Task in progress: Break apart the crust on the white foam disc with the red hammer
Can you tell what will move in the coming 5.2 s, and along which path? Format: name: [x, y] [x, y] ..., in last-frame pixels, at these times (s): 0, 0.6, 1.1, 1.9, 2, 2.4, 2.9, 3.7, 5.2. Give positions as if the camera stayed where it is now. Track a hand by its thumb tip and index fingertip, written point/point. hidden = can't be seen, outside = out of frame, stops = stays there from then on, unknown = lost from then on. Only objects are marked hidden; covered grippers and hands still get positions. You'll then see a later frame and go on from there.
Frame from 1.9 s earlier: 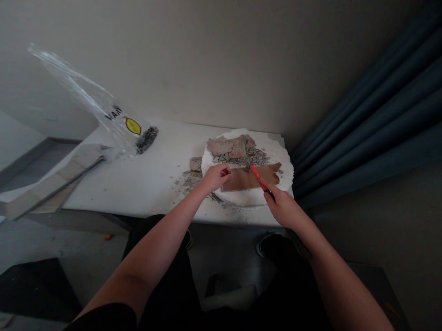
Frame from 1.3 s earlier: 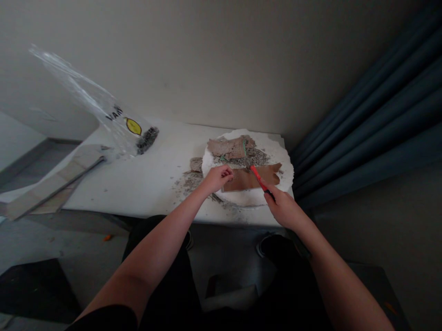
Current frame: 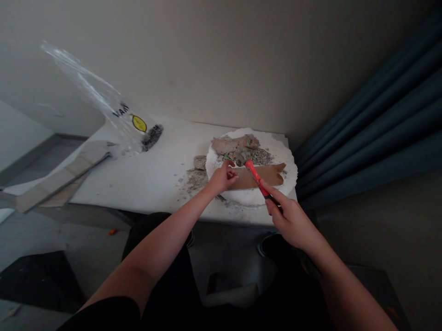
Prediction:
red hammer with black grip: [261, 185] [259, 188] [256, 192] [256, 191] [254, 193] [268, 187] [270, 186] [270, 186] [263, 189]
thin grey crusted rod: [237, 166] [234, 169] [230, 168] [207, 163] [202, 162] hidden hidden hidden hidden
thin grey crusted rod: hidden hidden hidden hidden hidden hidden [210, 173] [241, 169] [237, 168]
left hand: [237, 179]/[235, 168] [237, 180]/[234, 168] [233, 179]/[231, 165] [207, 172]/[209, 164] [202, 172]/[202, 165] [205, 195]/[205, 194] [209, 178]/[210, 176] [239, 176]/[238, 176] [239, 179]/[237, 167]
right hand: [266, 202]/[260, 181] [263, 204]/[256, 183] [262, 205]/[254, 187] [262, 204]/[254, 187] [260, 206]/[252, 189] [270, 196]/[265, 179] [271, 194]/[265, 178] [272, 195]/[266, 178] [268, 202]/[260, 182]

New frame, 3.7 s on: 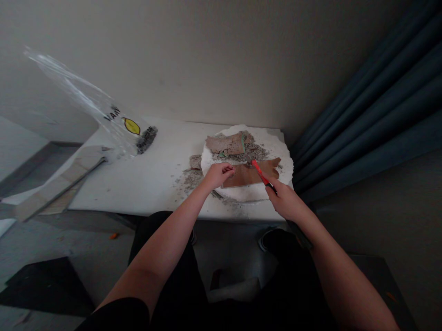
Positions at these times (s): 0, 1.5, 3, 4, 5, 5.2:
red hammer with black grip: [265, 181] [257, 184] [253, 187] [262, 185] stops
thin grey crusted rod: [237, 165] [232, 165] [207, 159] hidden hidden hidden
thin grey crusted rod: hidden hidden hidden [216, 192] [205, 173] [220, 170]
left hand: [234, 172]/[234, 173] [235, 176]/[233, 164] [207, 169]/[207, 157] [210, 192]/[211, 192] [203, 180]/[204, 179] [216, 179]/[218, 177]
right hand: [267, 189]/[261, 173] [262, 196]/[254, 177] [257, 198]/[249, 182] [265, 192]/[258, 176] stops

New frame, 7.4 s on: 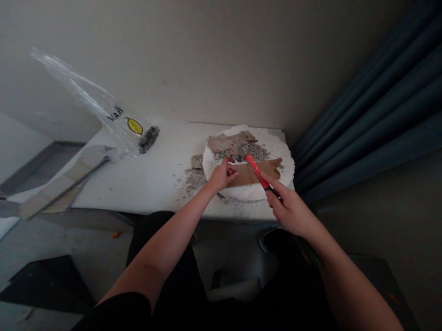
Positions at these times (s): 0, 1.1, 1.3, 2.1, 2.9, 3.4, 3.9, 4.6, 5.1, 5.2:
red hammer with black grip: [264, 183] [255, 185] [259, 184] [254, 187] [256, 187] [267, 183] stops
thin grey crusted rod: [237, 164] [233, 167] [234, 166] [232, 167] [219, 160] [197, 162] hidden hidden hidden hidden
thin grey crusted rod: hidden hidden hidden hidden hidden hidden [212, 189] [205, 162] [243, 165] [243, 164]
left hand: [237, 175]/[235, 164] [237, 176]/[234, 165] [238, 176]/[235, 165] [238, 176]/[233, 163] [221, 168]/[221, 156] [196, 170]/[194, 164] [207, 187]/[208, 186] [205, 165]/[205, 159] [242, 173]/[243, 173] [242, 173]/[243, 174]
right hand: [267, 194]/[260, 174] [263, 198]/[253, 180] [262, 197]/[254, 178] [260, 198]/[251, 180] [260, 198]/[252, 181] [269, 190]/[263, 173] stops

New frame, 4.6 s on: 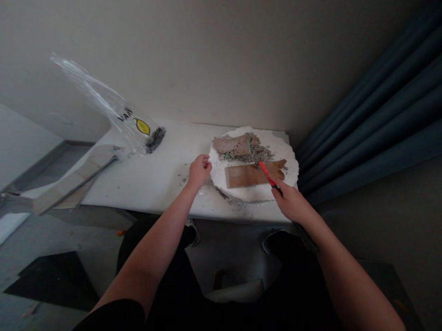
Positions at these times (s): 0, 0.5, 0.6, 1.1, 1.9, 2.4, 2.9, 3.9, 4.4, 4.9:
thin grey crusted rod: [210, 162] [248, 165] [248, 165] [247, 165] [246, 164] [246, 165] [246, 165] [242, 164] [239, 164] [238, 163]
left hand: [210, 165]/[210, 159] [246, 174]/[248, 173] [247, 174]/[248, 174] [243, 171]/[245, 171] [242, 172]/[242, 172] [243, 172]/[244, 172] [244, 173]/[245, 173] [243, 176]/[242, 164] [243, 175]/[240, 162] [240, 176]/[237, 163]
right hand: [273, 190]/[268, 173] [273, 190]/[268, 173] [273, 190]/[268, 173] [274, 190]/[268, 174] [274, 190]/[268, 174] [274, 190]/[269, 173] [274, 190]/[268, 173] [272, 195]/[265, 175] [269, 197]/[260, 180] [268, 196]/[260, 177]

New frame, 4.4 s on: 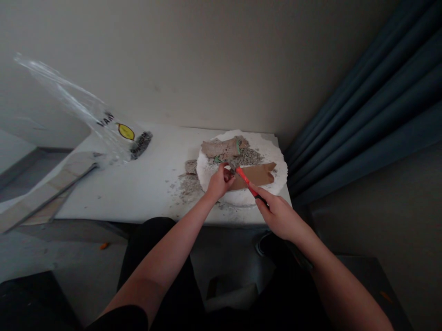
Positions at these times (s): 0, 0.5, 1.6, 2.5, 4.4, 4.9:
red hammer with black grip: [252, 189] [253, 187] [259, 186] [260, 180] [259, 182] [260, 178]
thin grey crusted rod: [229, 167] [228, 167] [204, 163] [192, 165] hidden hidden
left hand: [233, 179]/[230, 165] [229, 180]/[227, 166] [205, 171]/[204, 160] [200, 179]/[201, 171] [202, 199]/[205, 195] [217, 233]/[217, 226]
right hand: [258, 202]/[249, 184] [257, 200]/[249, 182] [261, 194]/[256, 177] [258, 186]/[259, 171] [258, 186]/[259, 171] [257, 176]/[261, 170]

